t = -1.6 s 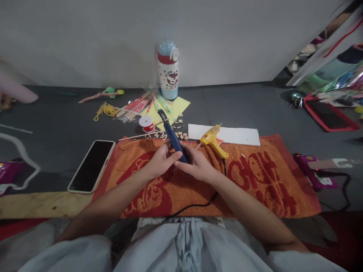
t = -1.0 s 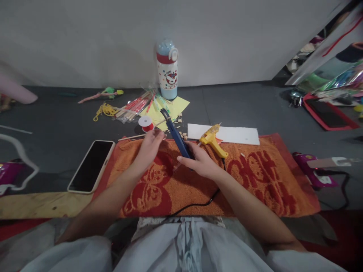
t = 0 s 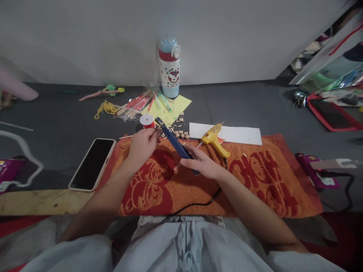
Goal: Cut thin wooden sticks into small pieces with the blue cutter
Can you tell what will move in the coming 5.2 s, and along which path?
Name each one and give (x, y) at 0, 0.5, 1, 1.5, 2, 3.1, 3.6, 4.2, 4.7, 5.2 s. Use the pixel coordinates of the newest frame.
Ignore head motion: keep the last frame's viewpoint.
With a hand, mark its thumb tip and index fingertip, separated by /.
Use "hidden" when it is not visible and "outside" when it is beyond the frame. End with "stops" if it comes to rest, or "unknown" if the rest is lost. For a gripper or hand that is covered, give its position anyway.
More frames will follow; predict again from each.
blue cutter: (176, 144) (182, 137) (180, 136) (179, 138) (175, 143) stops
left hand: (158, 132)/(158, 140) (156, 129)/(156, 125) (154, 129)/(155, 126) (155, 127)/(157, 128) (155, 132)/(158, 129) (156, 132)/(159, 134) (157, 133)/(157, 143) stops
right hand: (179, 160)/(178, 154) (185, 154)/(182, 144) (183, 158)/(185, 141) (183, 158)/(183, 139) (181, 162)/(179, 143) (181, 159)/(177, 148) (181, 160)/(181, 158) (182, 159)/(181, 157) (181, 161)/(178, 148) (181, 159)/(179, 155)

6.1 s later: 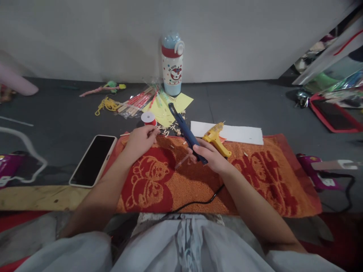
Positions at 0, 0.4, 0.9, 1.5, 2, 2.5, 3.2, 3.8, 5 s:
blue cutter: (186, 131) (187, 131) (186, 132) (181, 136) (177, 142) (175, 140) (174, 140) (178, 132) (171, 134)
short thin wooden stick: (158, 128) (157, 126) (156, 123) (155, 120) (156, 124) (157, 125) (158, 126) (164, 114) (160, 119)
left hand: (159, 130)/(159, 134) (171, 141)/(170, 149) (171, 139)/(168, 146) (155, 124)/(158, 127) (157, 128)/(159, 131) (157, 128)/(157, 134) (156, 130)/(155, 137) (172, 132)/(171, 135) (184, 144)/(179, 138)
right hand: (192, 146)/(190, 148) (192, 145)/(191, 149) (191, 147)/(190, 150) (186, 153)/(182, 141) (182, 161)/(179, 142) (182, 161)/(178, 143) (181, 159)/(179, 154) (184, 152)/(180, 142) (177, 155)/(173, 143)

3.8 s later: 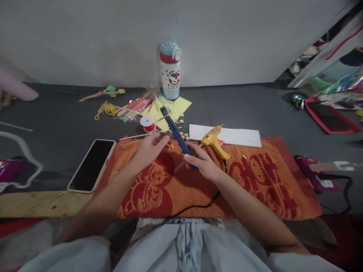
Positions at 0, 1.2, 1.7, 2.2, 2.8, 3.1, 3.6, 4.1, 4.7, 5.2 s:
blue cutter: (177, 136) (170, 137) (175, 137) (170, 145) stops
short thin wooden stick: (162, 119) (159, 123) (162, 119) (152, 126) (155, 127) (156, 127) (159, 129) stops
left hand: (170, 136)/(170, 139) (183, 147)/(178, 142) (166, 133)/(167, 128) (154, 126)/(158, 124) (157, 126)/(157, 130) (158, 128)/(157, 140) (158, 130)/(156, 141) (161, 131)/(159, 141) (160, 132)/(154, 145) (158, 133)/(151, 145)
right hand: (183, 155)/(179, 145) (176, 159)/(172, 147) (179, 155)/(176, 145) (180, 164)/(173, 152) (181, 165)/(174, 149) (180, 165)/(178, 143) (182, 166)/(177, 143) (182, 164)/(178, 144) (182, 166)/(177, 144) (181, 165)/(177, 151)

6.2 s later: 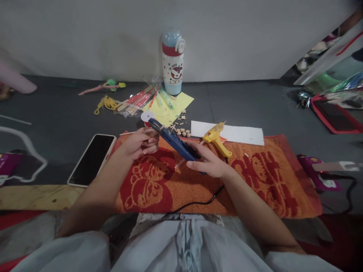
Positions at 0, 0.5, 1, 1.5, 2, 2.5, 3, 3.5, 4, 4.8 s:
blue cutter: (175, 144) (174, 143) (175, 139) (171, 134) (170, 135) (169, 135) (171, 133) (172, 138) (172, 140) (173, 142)
short thin wooden stick: (160, 131) (159, 130) (158, 125) (162, 118) (161, 119) (161, 119) (162, 118) (158, 122) (159, 124) (158, 126)
left hand: (157, 142)/(147, 138) (158, 138)/(146, 138) (157, 121)/(156, 135) (186, 150)/(180, 136) (184, 148)/(178, 137) (183, 147)/(178, 137) (184, 145)/(179, 135) (159, 124)/(161, 129) (158, 127)/(158, 135) (160, 128)/(159, 129)
right hand: (185, 164)/(179, 144) (185, 162)/(178, 149) (184, 158)/(178, 145) (175, 158)/(172, 144) (175, 159)/(172, 144) (175, 159)/(172, 144) (176, 156)/(173, 142) (178, 160)/(178, 140) (179, 161)/(177, 141) (183, 165)/(176, 145)

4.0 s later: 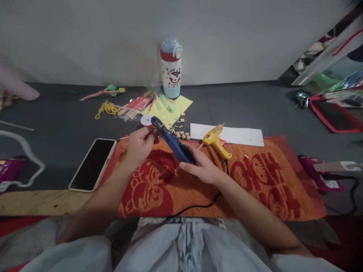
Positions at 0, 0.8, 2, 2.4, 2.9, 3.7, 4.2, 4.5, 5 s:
blue cutter: (172, 143) (173, 146) (173, 141) (173, 142) (173, 143) (171, 135) (171, 136) (171, 135) (171, 142)
short thin wooden stick: (158, 128) (158, 130) (158, 127) (158, 128) (157, 129) (161, 121) (162, 122) (161, 120) (156, 128)
left hand: (158, 131)/(158, 139) (159, 132)/(159, 132) (159, 131)/(160, 137) (157, 131)/(160, 137) (157, 131)/(157, 138) (186, 150)/(182, 142) (185, 149)/(180, 145) (184, 146)/(179, 140) (153, 132)/(156, 135)
right hand: (179, 164)/(176, 144) (183, 168)/(175, 148) (181, 163)/(178, 145) (181, 162)/(178, 144) (180, 161)/(178, 152) (178, 158)/(175, 143) (177, 158)/(175, 143) (179, 156)/(175, 142) (178, 164)/(177, 144)

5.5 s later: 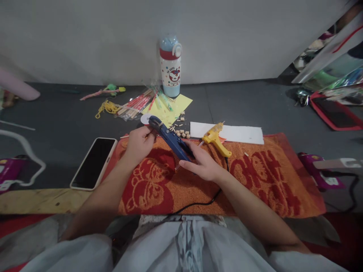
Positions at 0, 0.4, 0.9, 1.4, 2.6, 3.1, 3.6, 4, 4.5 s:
left hand: (155, 131)/(155, 140) (156, 133)/(154, 141) (153, 134)/(150, 142) (156, 131)/(152, 140) (155, 127)/(156, 132) (157, 129)/(159, 129) (156, 127)/(158, 130) (157, 129)/(158, 133) (157, 130)/(159, 134)
right hand: (179, 163)/(178, 141) (180, 162)/(179, 143) (180, 160)/(177, 148) (181, 155)/(179, 151) (181, 159)/(179, 145) (183, 155)/(178, 143) unknown

